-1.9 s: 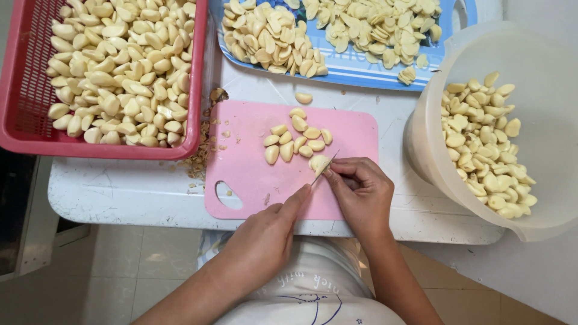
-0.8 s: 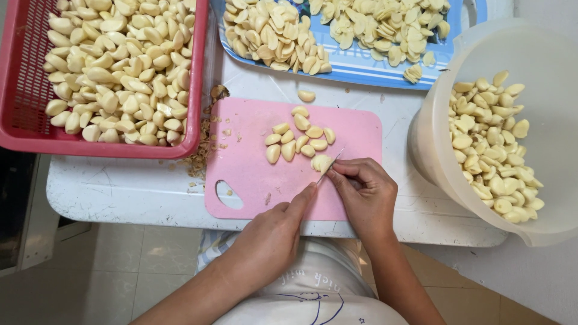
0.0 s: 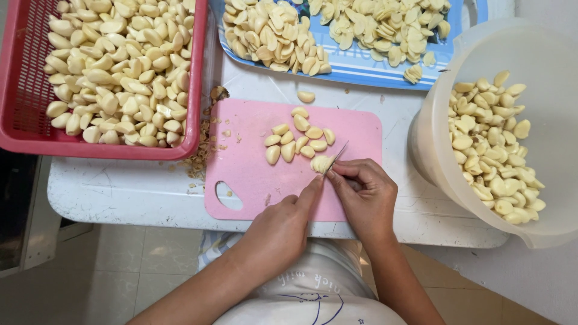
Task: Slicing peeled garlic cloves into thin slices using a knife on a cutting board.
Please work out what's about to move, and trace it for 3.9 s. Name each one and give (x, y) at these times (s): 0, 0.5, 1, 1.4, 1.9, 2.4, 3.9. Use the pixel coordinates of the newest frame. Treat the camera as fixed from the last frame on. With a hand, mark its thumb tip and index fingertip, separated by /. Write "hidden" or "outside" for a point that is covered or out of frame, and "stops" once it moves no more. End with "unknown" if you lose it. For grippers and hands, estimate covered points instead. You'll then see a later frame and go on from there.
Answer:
small paring knife: (326, 172) (324, 174) (314, 180) (302, 192) (300, 192) (304, 191) (290, 196)
peeled garlic clove: (329, 169) (328, 169) (326, 169) (332, 156) (283, 39) (238, 85) hidden
left hand: (295, 224)/(319, 177) (286, 228)/(315, 179) (286, 210)/(304, 186) (283, 205)/(299, 193) (282, 205)/(298, 193) (286, 207)/(301, 195) (279, 206)/(297, 200)
right hand: (330, 172)/(334, 169) (330, 171)/(334, 167) (324, 176)/(331, 166) (332, 163)/(340, 152) (278, 38)/(275, 30) (325, 137)/(325, 122) (241, 65)/(222, 52)

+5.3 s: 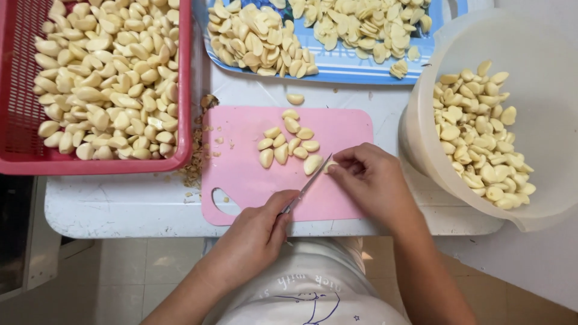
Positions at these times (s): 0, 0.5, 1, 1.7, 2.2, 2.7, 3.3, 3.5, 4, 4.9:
small paring knife: (301, 193) (306, 185) (306, 186) (308, 186) (312, 183) (309, 184) (309, 188) (312, 183) (315, 178) (309, 188)
left hand: (287, 218)/(298, 196) (291, 215)/(299, 194) (291, 220)/(300, 195) (291, 222)/(301, 199) (292, 222)/(303, 195) (288, 224)/(299, 198) (289, 232)/(301, 199) (290, 225)/(304, 197) (294, 219)/(308, 191) (288, 235)/(301, 200)
right hand: (331, 169)/(334, 161) (325, 174)/(330, 164) (323, 175)/(327, 167) stops

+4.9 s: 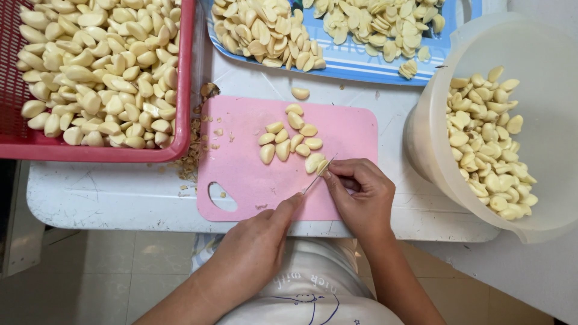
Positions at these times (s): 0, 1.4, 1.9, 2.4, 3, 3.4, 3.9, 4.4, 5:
small paring knife: (309, 187) (310, 186) (309, 188) (311, 186) (319, 177) (315, 182) (312, 187) (314, 184) (322, 174)
left hand: (285, 234)/(300, 199) (285, 232)/(299, 199) (282, 237)/(299, 199) (289, 231)/(301, 199) (295, 218)/(308, 191) (279, 229)/(304, 191) (285, 232)/(300, 200) (289, 225)/(302, 200) (296, 219)/(312, 187)

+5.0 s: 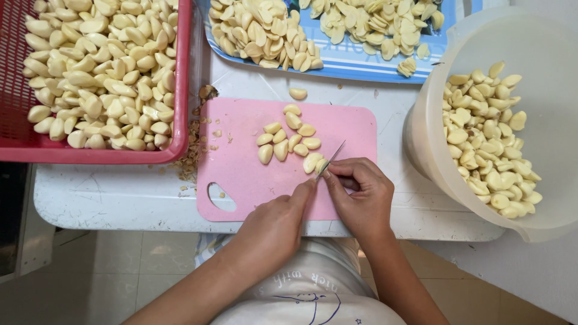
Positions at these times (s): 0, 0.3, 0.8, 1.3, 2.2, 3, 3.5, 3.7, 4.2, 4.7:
small paring knife: (321, 174) (314, 183) (309, 191) (312, 188) (318, 180) (299, 195) (301, 193) (303, 191) (307, 186) (310, 185)
peeled garlic clove: (323, 168) (324, 168) (324, 169) (324, 169) (324, 169) (310, 68) hidden hidden hidden hidden
peeled garlic clove: (311, 143) (311, 143) (311, 143) (311, 143) (311, 143) (311, 143) (311, 143) (313, 147) (332, 164) (331, 168)
left hand: (295, 219)/(311, 187) (278, 236)/(302, 194) (284, 235)/(298, 204) (292, 230)/(302, 203) (285, 227)/(308, 187) (283, 217)/(296, 198) (284, 220)/(295, 202) (285, 218)/(295, 202) (286, 221)/(296, 199) (290, 221)/(298, 199)
right hand: (327, 173)/(330, 169) (326, 173)/(330, 170) (325, 174)/(330, 171) (327, 173)/(330, 171) (329, 172)/(331, 170) (311, 74)/(315, 68) (315, 144)/(310, 134) (310, 152)/(310, 142) (340, 169)/(335, 164) (335, 170)/(338, 164)

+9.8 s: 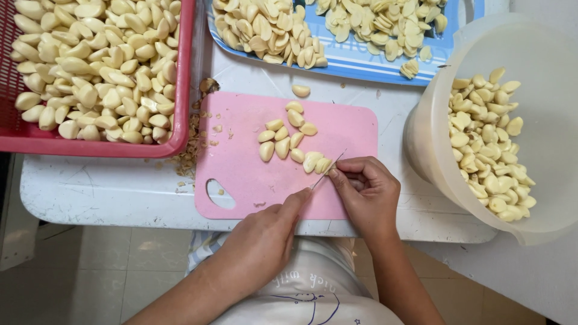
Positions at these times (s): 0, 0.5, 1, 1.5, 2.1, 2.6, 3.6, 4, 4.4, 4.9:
left hand: (293, 226)/(306, 196) (292, 227)/(306, 197) (294, 221)/(309, 193) (292, 223)/(306, 197) (288, 225)/(302, 197) (290, 232)/(303, 202) (293, 217)/(314, 185) (289, 227)/(302, 201) (289, 235)/(302, 204) (293, 227)/(307, 199)

